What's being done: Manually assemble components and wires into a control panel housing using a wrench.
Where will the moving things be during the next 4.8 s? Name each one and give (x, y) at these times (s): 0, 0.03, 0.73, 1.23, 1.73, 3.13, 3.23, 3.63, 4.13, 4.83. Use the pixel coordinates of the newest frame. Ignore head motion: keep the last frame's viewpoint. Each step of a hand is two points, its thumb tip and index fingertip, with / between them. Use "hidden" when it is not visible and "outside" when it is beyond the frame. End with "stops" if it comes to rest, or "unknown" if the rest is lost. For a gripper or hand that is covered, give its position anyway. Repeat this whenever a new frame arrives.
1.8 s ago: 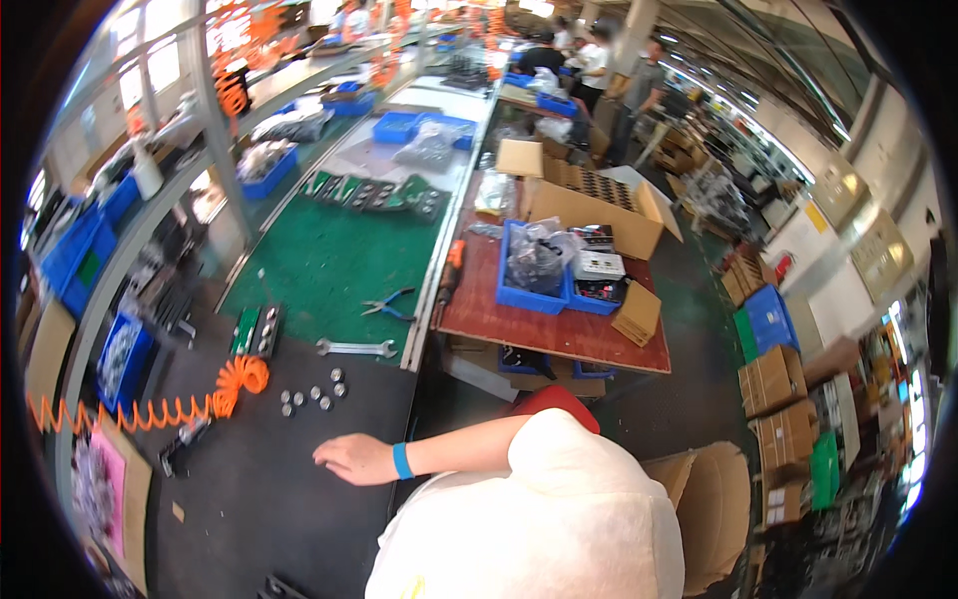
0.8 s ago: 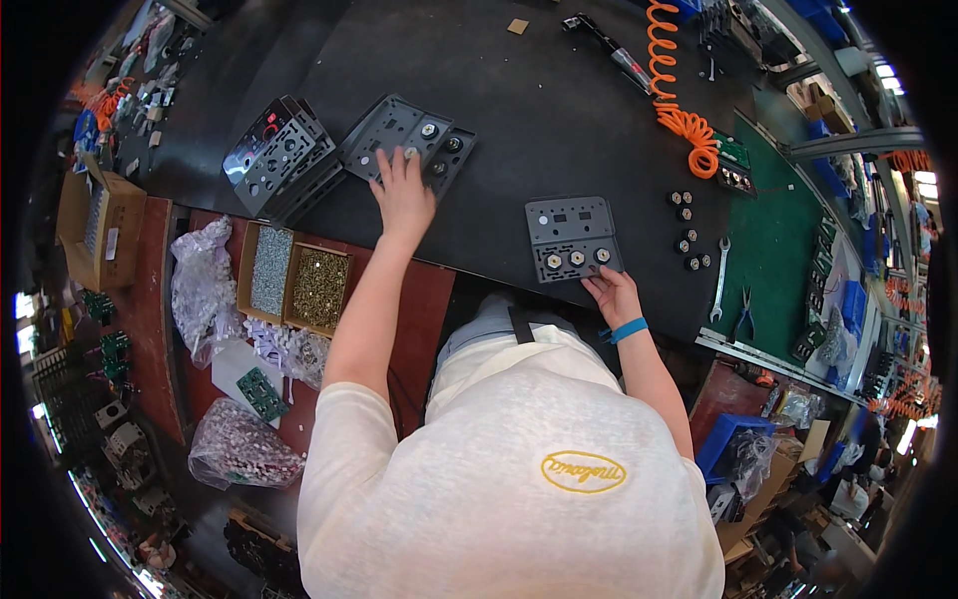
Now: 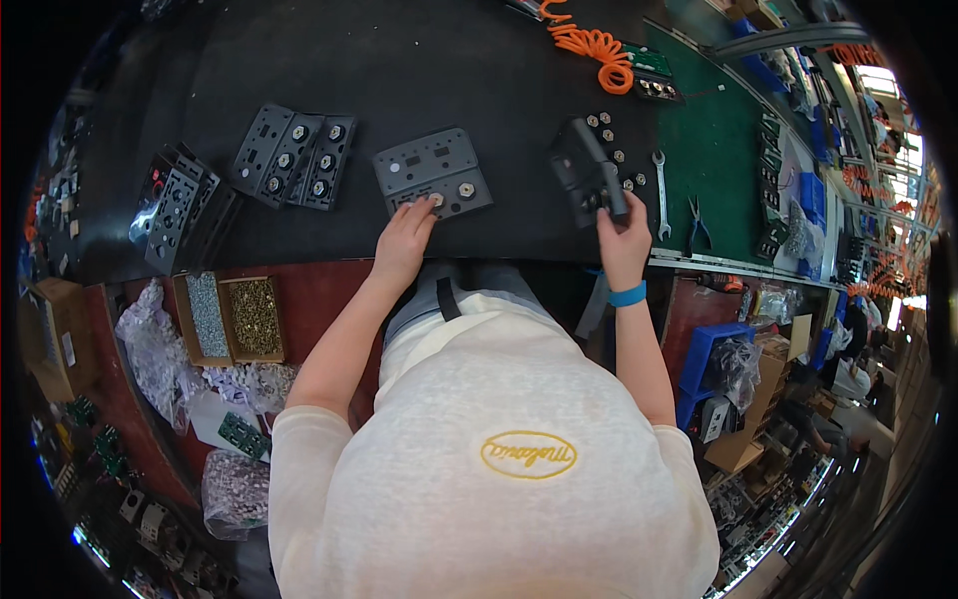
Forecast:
gray control panel with red dial markings: (590, 174) (584, 170) (546, 190) stops
gray control panel with red dial markings: (433, 174) (432, 175) (425, 194) (443, 209) (452, 194) stops
left hand: (422, 228)/(430, 214) (420, 229)/(428, 215) (398, 233)/(401, 220) (448, 255)/(450, 257) (416, 225)/(412, 221) (254, 370)/(254, 371) (251, 373)/(254, 372) (287, 456)/(284, 456) (301, 472)/(299, 473) (282, 490)/(288, 486)
right hand: (600, 215)/(613, 195) (595, 215)/(608, 192) (584, 207)/(599, 200) (579, 220)/(589, 214) (598, 195)/(600, 180) (373, 359)/(368, 347) (377, 357)/(373, 344) (373, 350)/(368, 339) (360, 362)/(355, 359) (361, 368)/(355, 362)

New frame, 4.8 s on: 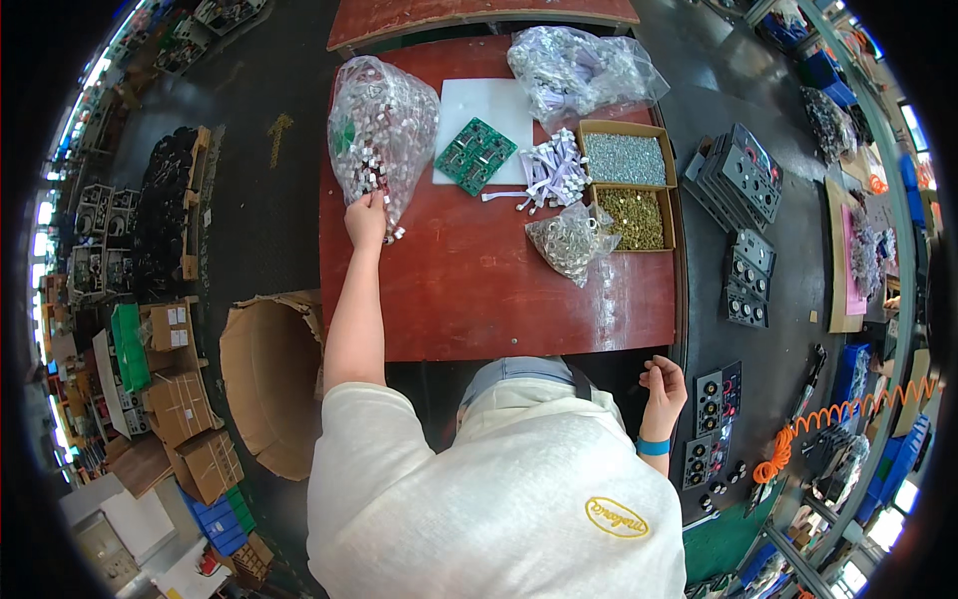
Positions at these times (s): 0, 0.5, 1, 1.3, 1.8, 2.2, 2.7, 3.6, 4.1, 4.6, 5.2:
gray control panel with red dial markings: (707, 457) (707, 457) (707, 457) (707, 457) (707, 457) (707, 457) (707, 457) (705, 421) (705, 422) (713, 455) (704, 470)
metal socket with red twisted wire and white plug: (377, 192) (497, 272) (658, 391) (680, 447) (681, 505) (681, 511) (689, 520) (693, 526) (685, 531) (689, 544) (702, 559)
left hand: (379, 193)/(378, 199) (430, 196)/(446, 202) (681, 339)/(694, 352) (685, 408)/(683, 412) (682, 442)/(674, 425) (688, 440)/(683, 437) (707, 444)/(721, 432) (705, 408)/(721, 383) (706, 416)/(715, 393) (724, 446)/(724, 431) (703, 456)/(701, 459)
right hand: (656, 367)/(654, 358) (655, 385)/(656, 375) (655, 409)/(657, 398) (677, 475)/(681, 472) (678, 516)/(684, 515) (678, 523)/(684, 520) (685, 530)/(691, 529) (687, 527)/(690, 529) (681, 531)/(683, 533) (687, 544)/(689, 545) (698, 561)/(703, 563)

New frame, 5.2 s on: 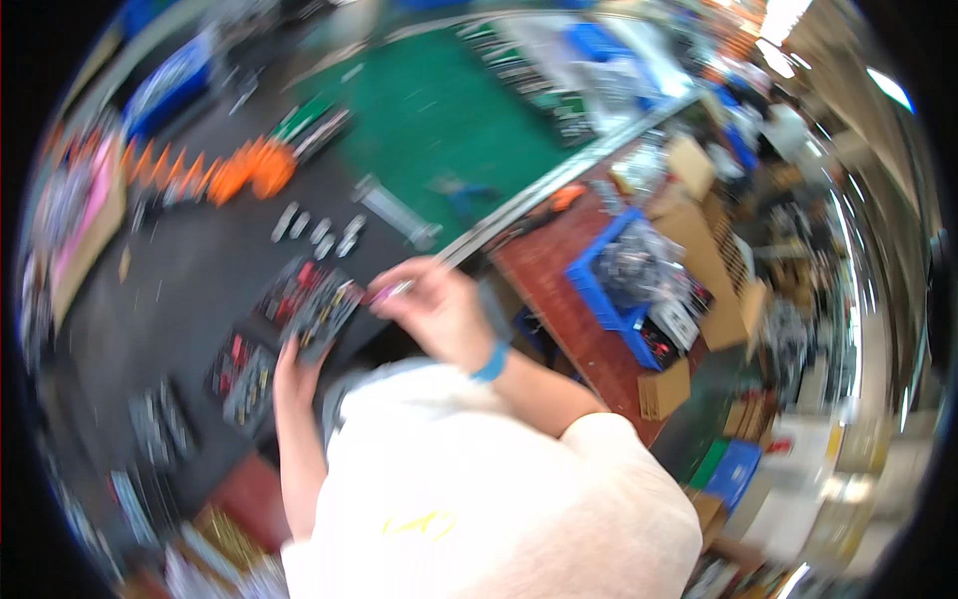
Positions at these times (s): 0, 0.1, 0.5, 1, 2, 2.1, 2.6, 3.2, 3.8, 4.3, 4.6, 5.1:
gray control panel with red dial markings: (310, 305) (315, 296) (314, 318) (312, 320) (303, 324) (302, 323) (312, 317) (316, 318) (315, 324) (317, 326) (315, 327) (310, 330)
metal socket with red twisted wire and white plug: (382, 294) (376, 293) (332, 327) (328, 347) (327, 366) (328, 371) (334, 359) (330, 364) (332, 370) stops
left hand: (295, 337)/(303, 322) (301, 333)/(307, 319) (294, 351)/(306, 335) (290, 358)/(308, 338) (286, 367)/(301, 344) (288, 366)/(304, 343) (289, 368)/(310, 345) (290, 371)/(309, 346) (291, 375)/(311, 350) stops
right hand: (389, 300)/(389, 278) (395, 291)/(394, 272) (349, 320)/(348, 303) (343, 340)/(339, 320) (342, 370)/(333, 352) (339, 373)/(331, 357) (337, 377)/(331, 354) (343, 369)/(336, 351) (344, 373)/(330, 360) (344, 372)/(337, 359) (349, 373)/(341, 360) (350, 374)/(344, 363)

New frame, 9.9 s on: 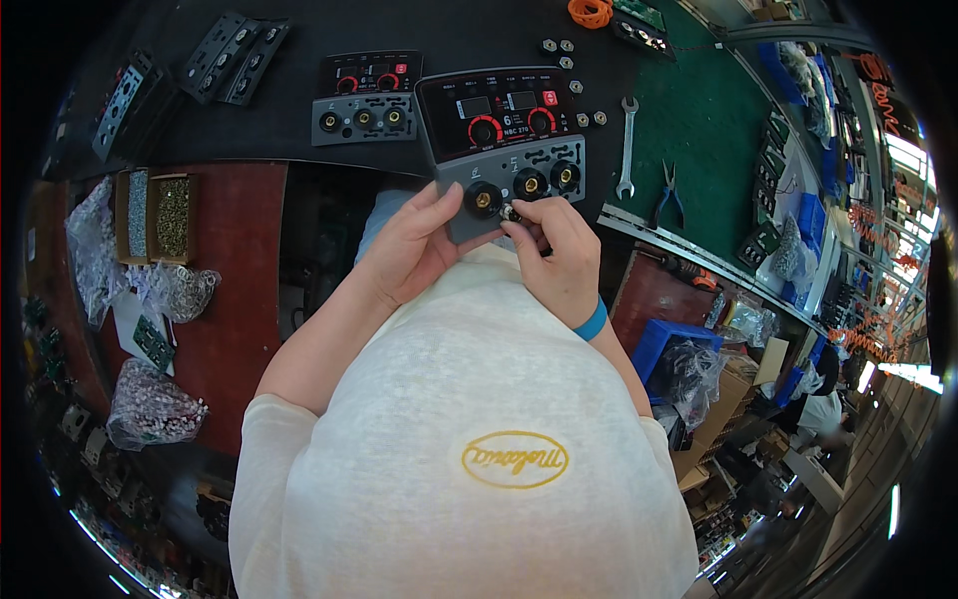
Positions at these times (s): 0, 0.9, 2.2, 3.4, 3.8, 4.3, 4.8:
gray control panel with red dial markings: (501, 148) hidden (504, 160) (489, 163) (474, 171) (390, 187) (290, 236)
metal socket with red twisted wire and white plug: (509, 213) (505, 211) (507, 220) (489, 219) (464, 232) (380, 253) (303, 302)
right hand: (514, 229)/(519, 212) (511, 226)/(516, 207) (513, 236)/(519, 217) (562, 211)/(601, 173) (550, 193)/(535, 170) (457, 209)/(457, 176) (355, 252)/(358, 212)

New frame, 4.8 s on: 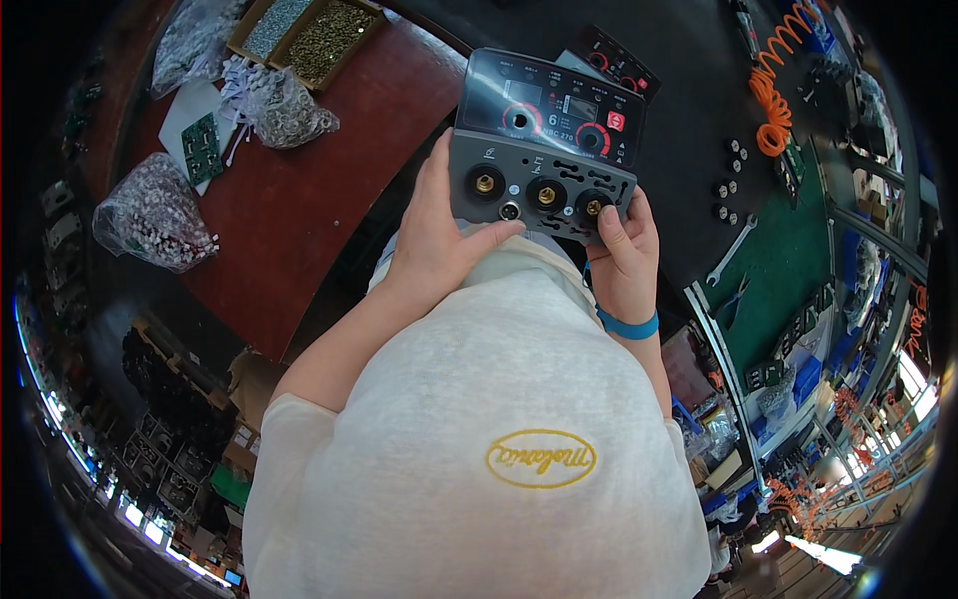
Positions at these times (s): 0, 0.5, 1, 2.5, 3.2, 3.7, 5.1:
gray control panel with red dial markings: (545, 148) (503, 150) (489, 151) (371, 109) (210, 207) (222, 301) (212, 177)
metal socket with red twisted wire and white plug: (509, 211) (465, 213) (452, 214) (421, 195) (266, 222) (262, 273) (290, 199)
left hand: (514, 230)/(453, 132) (466, 231)/(411, 134) (449, 230)/(404, 134) (331, 192)/(424, 178) (228, 261)/(276, 203) (249, 325)/(261, 277) (227, 228)/(292, 172)
right hand: (607, 209)/(608, 177) (501, 231)/(577, 167) (462, 225)/(596, 182) (604, 207)/(616, 177) (432, 110)/(430, 104) (306, 86)/(303, 82) (352, 76)/(356, 72)

